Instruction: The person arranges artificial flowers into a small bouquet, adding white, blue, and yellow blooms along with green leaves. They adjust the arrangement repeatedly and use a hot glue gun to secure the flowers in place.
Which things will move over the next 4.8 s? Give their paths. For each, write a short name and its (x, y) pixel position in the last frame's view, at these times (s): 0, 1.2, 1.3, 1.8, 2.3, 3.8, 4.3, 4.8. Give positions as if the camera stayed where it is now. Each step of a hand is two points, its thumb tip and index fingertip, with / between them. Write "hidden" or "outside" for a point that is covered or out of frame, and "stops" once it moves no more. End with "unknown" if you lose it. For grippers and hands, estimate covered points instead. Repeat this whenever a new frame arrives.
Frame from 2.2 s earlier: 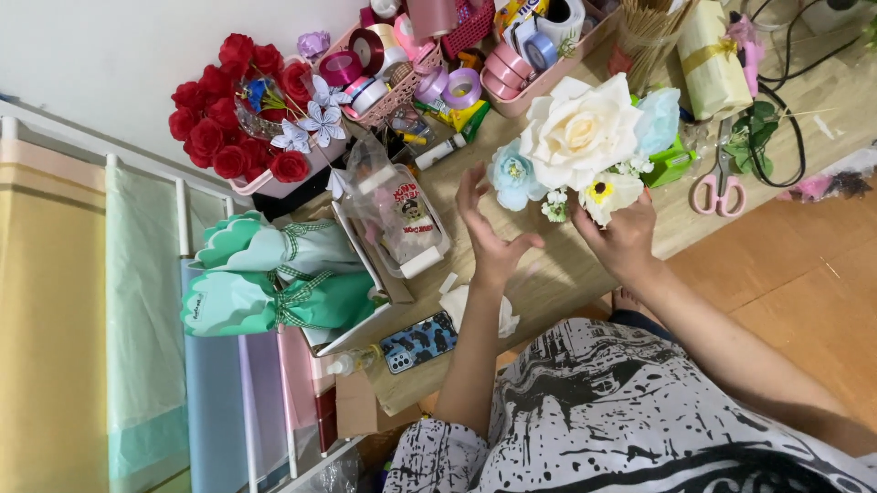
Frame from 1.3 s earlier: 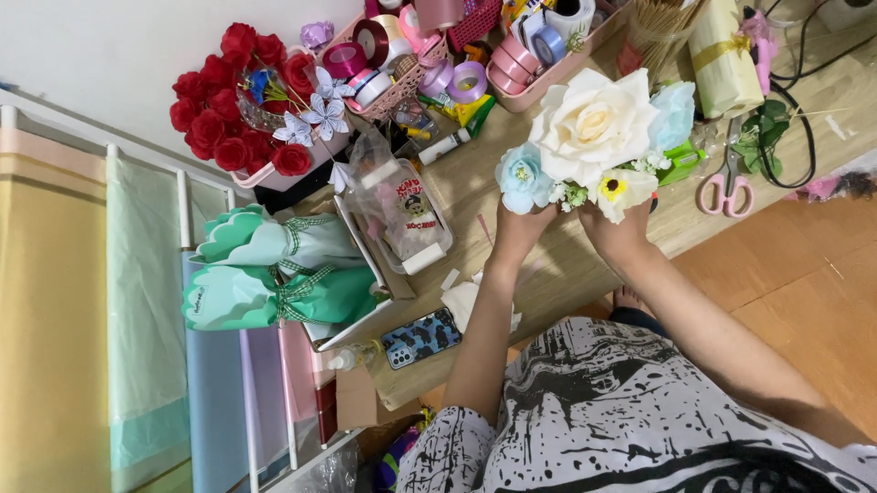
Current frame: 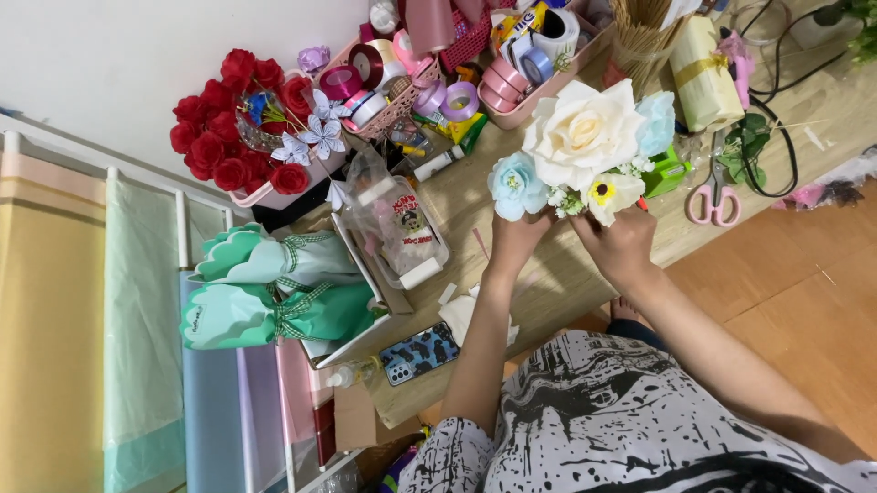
white, blue and yellow flower arrangement in a small box: (584, 151) (590, 154) (590, 155) (587, 154) (586, 152) (611, 161) (649, 165) (605, 160)
green sprig with tiny white flowers: (565, 201) (567, 208) (565, 209) (563, 207) (557, 201) (668, 179) (734, 158) (812, 133)
left hand: (558, 210)/(533, 180) (495, 163)/(501, 160) (499, 164)/(501, 157) (594, 218)/(542, 192) (572, 209)/(536, 184) (575, 222)/(543, 194) (622, 238)/(569, 169) (613, 225)/(549, 188)
right hand: (583, 205)/(597, 230) (630, 129)/(631, 112) (629, 135)/(631, 109) (672, 146)/(680, 138) (651, 168)/(654, 161) (593, 212)/(598, 209) (645, 193)/(652, 191) (691, 176)/(701, 178)

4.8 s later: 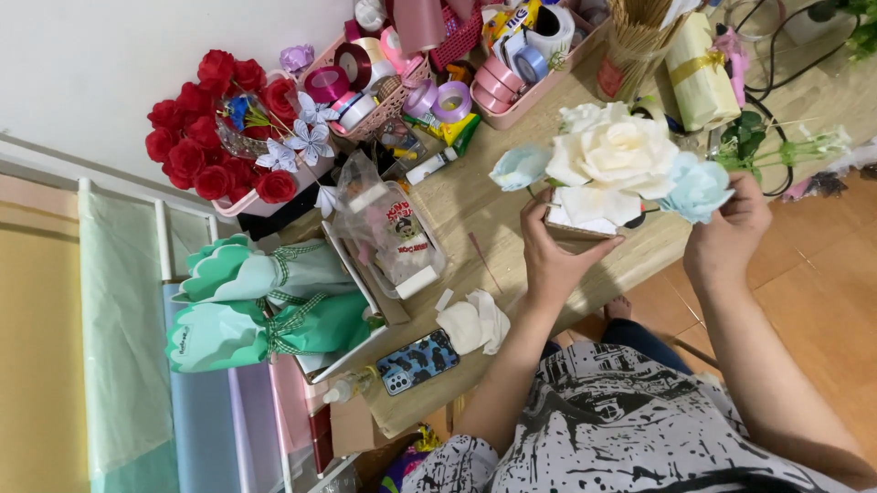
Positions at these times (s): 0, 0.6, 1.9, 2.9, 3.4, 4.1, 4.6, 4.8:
white, blue and yellow flower arrangement in a small box: (610, 173) (615, 173) (607, 175) (603, 178) (591, 166) (551, 197) (538, 196) (536, 195)
green sprig with tiny white flowers: (819, 142) (808, 186) (768, 180) (708, 169) (666, 152) (593, 233) (547, 249) (542, 248)
left hand: (618, 239)/(552, 202) (626, 241)/(556, 210) (628, 238)/(559, 206) (629, 243)/(554, 202) (609, 247)/(549, 196) (521, 253)/(523, 193) (530, 258)/(515, 228) (522, 251)/(503, 223)
right hand: (694, 185)/(706, 187) (687, 196)/(692, 201) (667, 206)/(673, 207) (636, 190)/(650, 170) (621, 196)/(630, 177) (563, 235)/(583, 243) (551, 244)/(561, 245) (551, 250)/(561, 252)

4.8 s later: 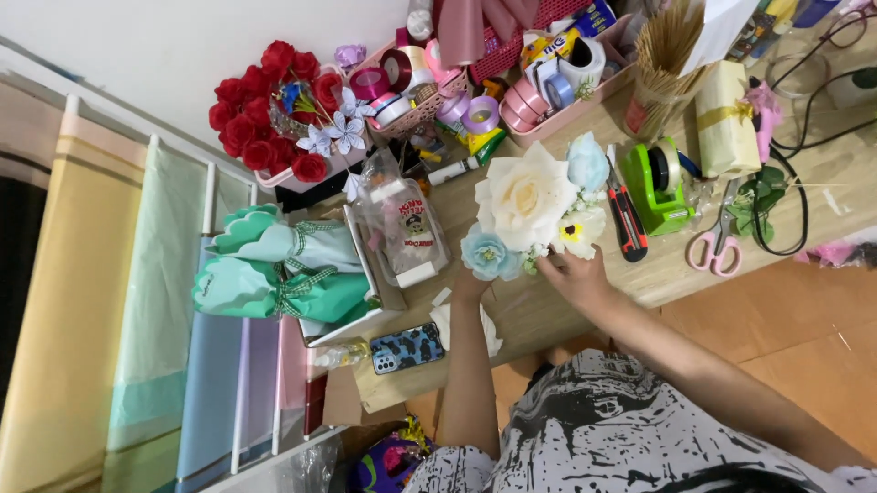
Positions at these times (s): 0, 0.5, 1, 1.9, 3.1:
white, blue and yellow flower arrangement in a small box: (534, 211) (540, 201) (549, 198) (549, 206) (501, 209)
left hand: (513, 261)/(503, 232) (499, 237)/(481, 213) (519, 244)/(496, 224) (506, 248)/(467, 243) (512, 247)/(479, 231)
right hand: (537, 264)/(547, 267) (534, 240)/(554, 257) (532, 226)/(547, 245) (579, 230)/(606, 194) (564, 226)/(581, 202)

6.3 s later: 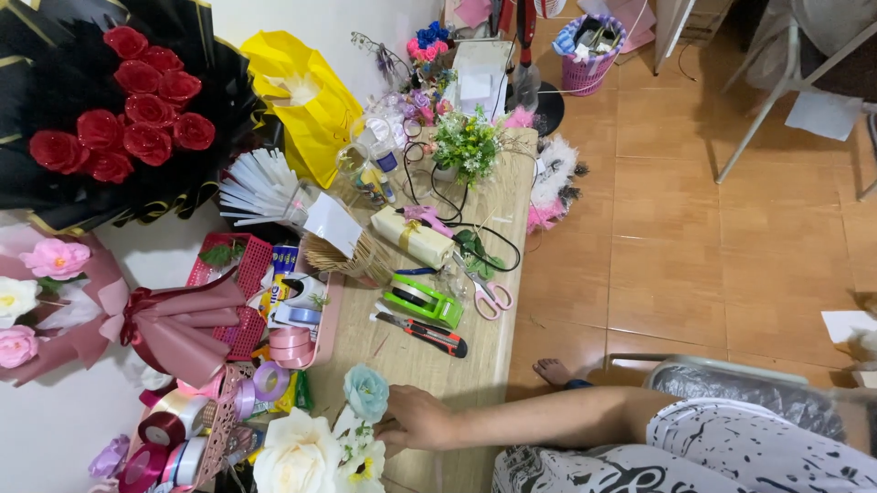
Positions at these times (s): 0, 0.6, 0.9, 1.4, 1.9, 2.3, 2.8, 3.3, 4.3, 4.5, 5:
white, blue and yellow flower arrangement in a small box: (318, 449) (311, 466) (311, 466) (311, 466) (311, 466) (311, 466) (306, 456) (312, 462) (315, 456) (311, 440) (345, 404)
green sprig with tiny white flowers: hidden hidden outside outside outside outside outside outside outside outside (356, 459)
right hand: (375, 442)/(371, 416) (386, 417)/(370, 371) (394, 419)/(360, 422) (395, 413)/(371, 406) (352, 463)/(341, 465) (367, 449)/(364, 437) (342, 442)/(349, 436) (346, 437)/(351, 429) (329, 483)/(340, 492) (326, 483)/(334, 482) (353, 470)/(354, 457)

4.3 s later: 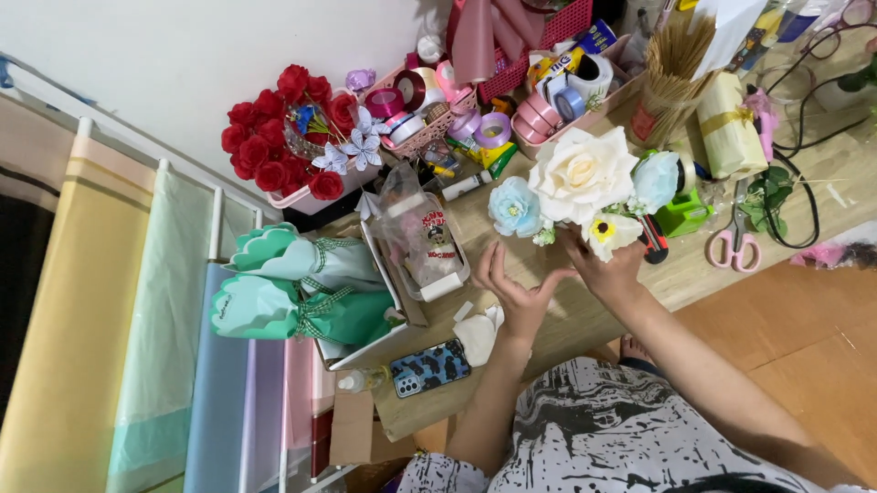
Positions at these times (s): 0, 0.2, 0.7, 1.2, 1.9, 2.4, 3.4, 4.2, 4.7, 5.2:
green sprig with tiny white flowers: (544, 234) (541, 224) (553, 233) (564, 231) (554, 232) (550, 229) (547, 233) (547, 233) (554, 237) (560, 241)
left hand: (572, 267)/(502, 239) (550, 260)/(505, 219) (551, 250)/(532, 212) (552, 247)/(530, 211) (584, 242)/(530, 199) (582, 229)/(548, 183) (535, 245)/(522, 231) (562, 240)/(553, 250) (566, 245)/(560, 231) (568, 243)/(561, 233)
right hand: (570, 218)/(578, 232) (557, 218)/(569, 222) (560, 234)/(569, 227) (567, 233)/(584, 228) (583, 220)/(582, 189) (568, 186)/(569, 138) (669, 215)/(679, 206) (613, 252)/(614, 250) (591, 221)/(600, 240) (582, 219)/(595, 235)

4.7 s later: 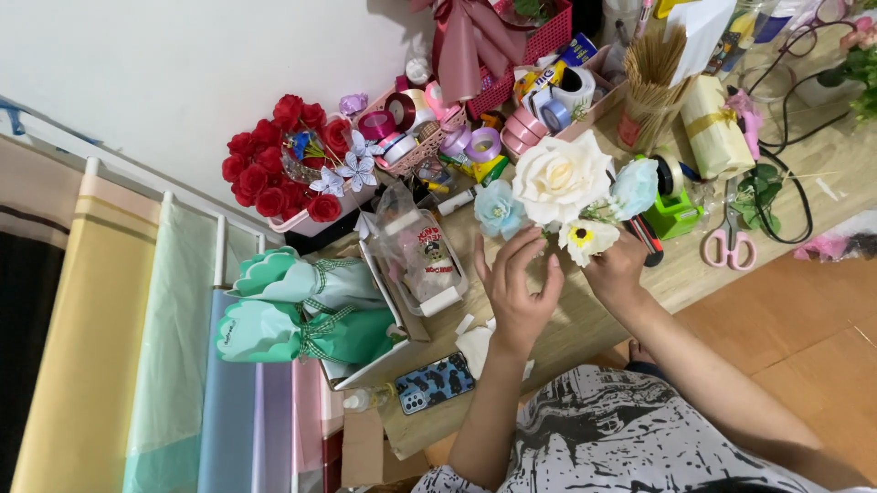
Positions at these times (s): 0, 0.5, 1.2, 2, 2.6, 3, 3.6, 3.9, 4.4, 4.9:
white, blue and yellow flower arrangement in a small box: (566, 192) (565, 193) (581, 208) (570, 203) (570, 203) (570, 203) (584, 207) (581, 197) (594, 202) (592, 201)
green sprig with tiny white flowers: (540, 246) (546, 250) (546, 246) (546, 246) (546, 246) (546, 246) (572, 250) (572, 242) (585, 253) (581, 248)
left hand: (552, 253)/(544, 241) (555, 252)/(547, 243) (557, 263)/(532, 244) (556, 245)/(537, 246) (535, 317)/(519, 305) (617, 396)/(587, 370) (599, 242)/(554, 205) (602, 237)/(538, 210) (598, 248)/(542, 213) (598, 249)/(537, 212)
right hand: (579, 228)/(589, 247) (569, 226)/(584, 242) (602, 253)/(606, 259) (626, 239)/(639, 222) (724, 236)/(721, 223) (746, 281)/(740, 268) (622, 270)/(621, 214) (624, 254)/(620, 225) (651, 202)/(633, 190) (687, 199)/(657, 215)

